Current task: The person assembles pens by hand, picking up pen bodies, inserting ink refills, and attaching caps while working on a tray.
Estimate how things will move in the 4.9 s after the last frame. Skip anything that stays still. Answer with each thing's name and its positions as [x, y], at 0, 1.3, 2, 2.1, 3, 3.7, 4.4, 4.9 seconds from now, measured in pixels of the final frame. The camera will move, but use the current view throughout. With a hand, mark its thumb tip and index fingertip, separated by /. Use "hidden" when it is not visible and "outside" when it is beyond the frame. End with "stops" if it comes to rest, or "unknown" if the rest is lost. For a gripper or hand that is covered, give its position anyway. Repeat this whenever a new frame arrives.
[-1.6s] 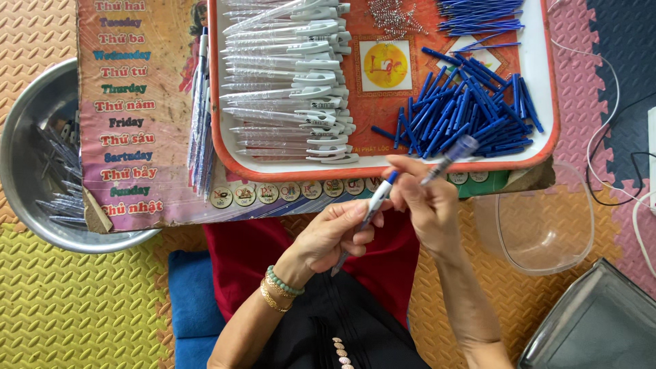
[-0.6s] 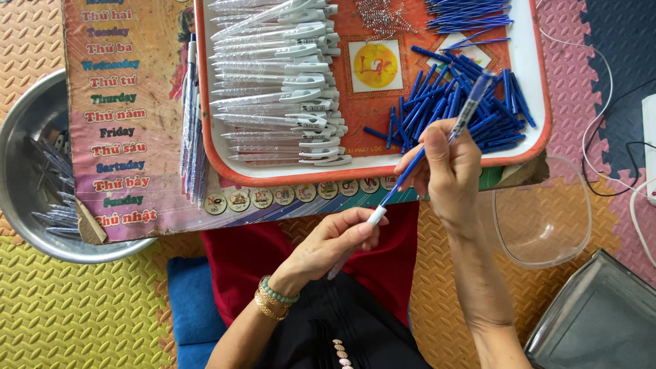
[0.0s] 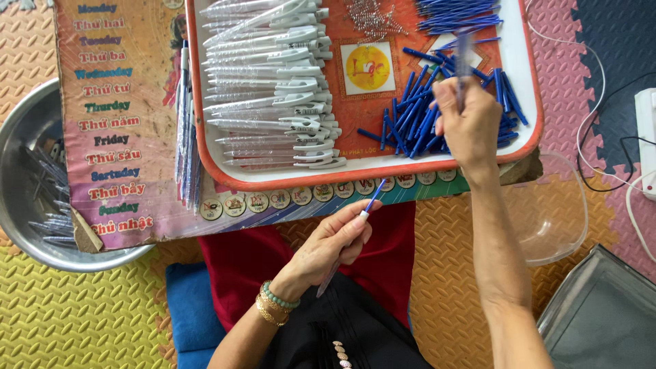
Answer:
clear pen with blue top and label: [462, 78] [453, 147] [534, 48] [531, 49] [372, 188] [396, 175] [464, 83] [391, 29]
clear pen barrel with white clip: [343, 253] [340, 255] [336, 262] [334, 262] hidden [255, 163] [292, 171] [292, 171]
thin blue ink refill: [373, 200] [390, 185] [494, 29] [488, 30] hidden hidden hidden hidden
left hand: [360, 219]/[377, 202] [358, 231]/[373, 206] [354, 236]/[366, 221] [351, 235]/[364, 222] [335, 190]/[343, 198] [310, 177]/[312, 159] [258, 152]/[256, 129] [174, 149]/[166, 136]
right hand: [434, 79]/[433, 99] [425, 136]/[417, 147] [523, 16]/[518, 20] [519, 16]/[511, 17] [359, 174]/[346, 183] [362, 178]/[354, 169] [414, 82]/[415, 79] [380, 41]/[380, 39]

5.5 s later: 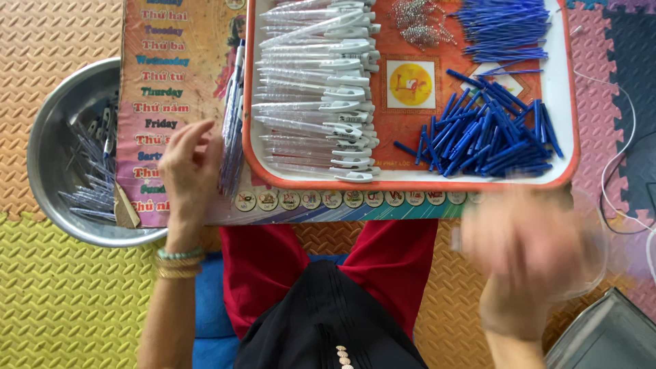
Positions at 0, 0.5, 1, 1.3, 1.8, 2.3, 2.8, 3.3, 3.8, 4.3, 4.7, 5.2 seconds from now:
clear pen with blue top and label: [533, 244] [530, 263] [528, 281] [526, 290] [432, 207] [433, 214] [435, 222] [436, 225] [433, 230] [436, 232] [443, 234] [442, 242]
clear pen barrel with white clip: hidden [230, 93] [218, 82] [243, 174] [357, 226] [359, 223] [333, 218] [341, 227] [341, 231] [343, 234] stops
blue plastic plunger tube: hidden hidden [235, 29] hidden hidden hidden [348, 163] [359, 174] [359, 175] [363, 178] stops
left hand: [218, 138]/[213, 125] [240, 102]/[225, 91] [209, 105]/[208, 100] [243, 179]/[245, 140] [354, 270]/[376, 232] [352, 237]/[364, 227] [332, 209]/[346, 192] [345, 227]/[355, 202] [346, 227]/[358, 202] [347, 229]/[359, 205] [352, 233]/[360, 204] [353, 231]/[363, 203]

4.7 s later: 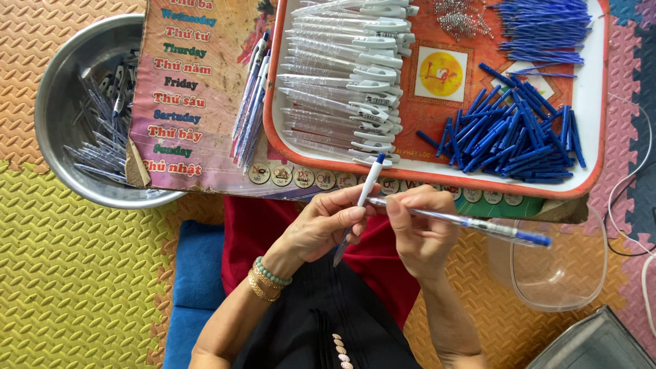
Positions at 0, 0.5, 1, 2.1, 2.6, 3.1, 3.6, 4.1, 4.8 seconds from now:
clear pen with blue top and label: [459, 220] [457, 228] [441, 251] [409, 261] [457, 160] [445, 155] [445, 153] [449, 149] [451, 153]
clear pen barrel with white clip: [356, 214] [357, 214] [358, 214] [360, 206] [365, 207] [370, 206] stops
blue plastic plunger tube: [380, 159] [381, 157] [379, 156] [383, 150] [403, 174] [408, 179] hidden hidden hidden
left hand: [362, 212]/[373, 184] [364, 210]/[376, 183] [365, 210]/[374, 184] [369, 203]/[374, 179] [371, 198]/[392, 179] [377, 197]/[400, 179] stops
right hand: [388, 200]/[406, 204] [385, 198]/[404, 206] [378, 207]/[395, 213] [372, 209]/[380, 213] [410, 173]/[393, 162] [413, 163]/[401, 175] [416, 167]/[403, 179] [419, 167]/[405, 178] [414, 171]/[404, 177]

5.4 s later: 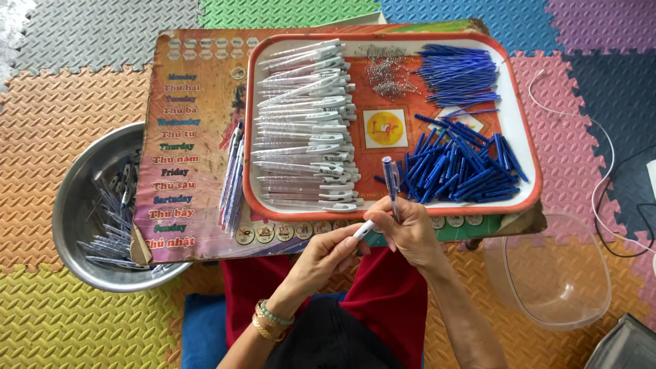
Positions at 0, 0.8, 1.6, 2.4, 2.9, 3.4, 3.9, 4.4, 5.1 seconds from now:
clear pen with blue top and label: [392, 189] [449, 152] [455, 142] [452, 134] [526, 100] [473, 109] [436, 196] [406, 187] [407, 179]
clear pen barrel with white clip: [346, 247] [348, 248] [349, 244] [347, 248] [343, 258] [343, 255] [355, 211] [356, 187] [356, 162]
thin blue ink refill: hidden [383, 214] [382, 211] [400, 193] [479, 111] hidden hidden hidden hidden
left hand: [354, 236]/[371, 220] [359, 232]/[379, 216] [363, 222]/[380, 205] [362, 221]/[380, 209] [362, 228]/[382, 225] [360, 231]/[376, 215] [371, 217]/[377, 191] [375, 196]/[373, 209] [371, 184]/[368, 199]
right hand: [372, 214]/[371, 220] [416, 170]/[410, 187] [437, 152]/[446, 145] [432, 160]/[428, 165] [506, 97]/[504, 109] [467, 115]/[474, 123] [403, 191]/[381, 187] [390, 187]/[384, 195] [391, 180]/[383, 184]

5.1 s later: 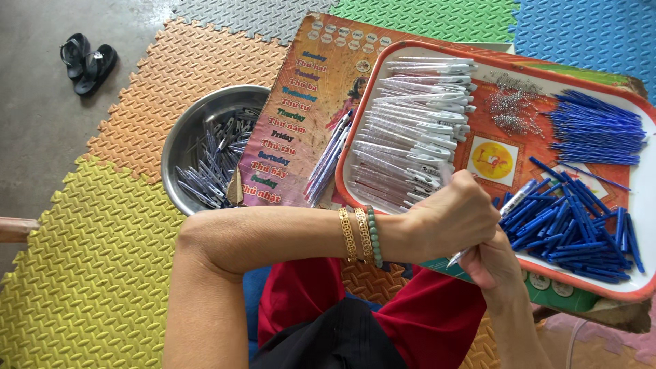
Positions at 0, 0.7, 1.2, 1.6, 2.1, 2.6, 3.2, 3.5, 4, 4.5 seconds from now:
clear pen with blue top and label: [494, 220] [510, 206] [545, 238] [571, 264] [565, 271] [557, 298] [528, 308] [525, 311] [454, 304] [446, 306]
clear pen barrel with white clip: [449, 184] [473, 155] [492, 121] [505, 116] [497, 121] [433, 75] [423, 87] [416, 94] [414, 88] [414, 88]
left hand: [463, 211]/[455, 224] [488, 152]/[495, 147] [498, 112]/[493, 120] [504, 106]/[505, 123] [504, 112]/[497, 119] [434, 62]/[425, 51] [406, 82]/[395, 76] [404, 93]/[389, 89] [527, 150]/[515, 143] [479, 131]/[489, 130]
right hand: [475, 214]/[465, 216] [485, 190]/[472, 186] [524, 216]/[514, 198] [546, 241]/[535, 225] [535, 248]/[521, 237] [524, 275]/[511, 266] [494, 290]/[483, 280] [491, 293]/[477, 285] [437, 301]/[426, 302] [434, 303]/[423, 304]

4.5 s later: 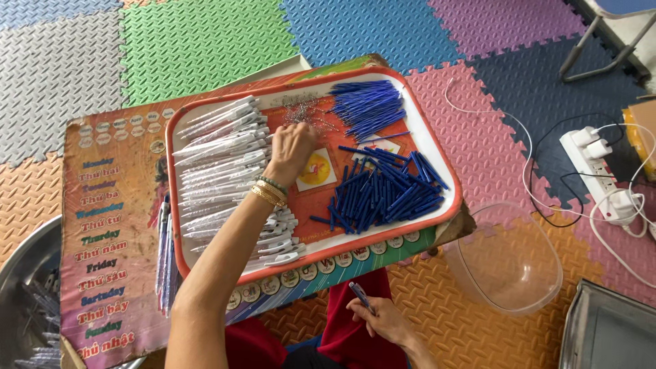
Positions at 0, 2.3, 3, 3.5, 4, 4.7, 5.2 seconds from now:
clear pen with blue top and label: [364, 300] hidden hidden hidden hidden [399, 269] [393, 268]
clear pen with white clip and blue button: hidden [132, 242] [294, 260] [311, 263] [307, 262] [315, 269] [317, 271]
left hand: [301, 145]/[307, 141] [136, 250]/[134, 231] [295, 267]/[306, 241] [310, 260]/[327, 240] [312, 249]/[328, 256] [309, 251]/[329, 247] [312, 254]/[331, 244]

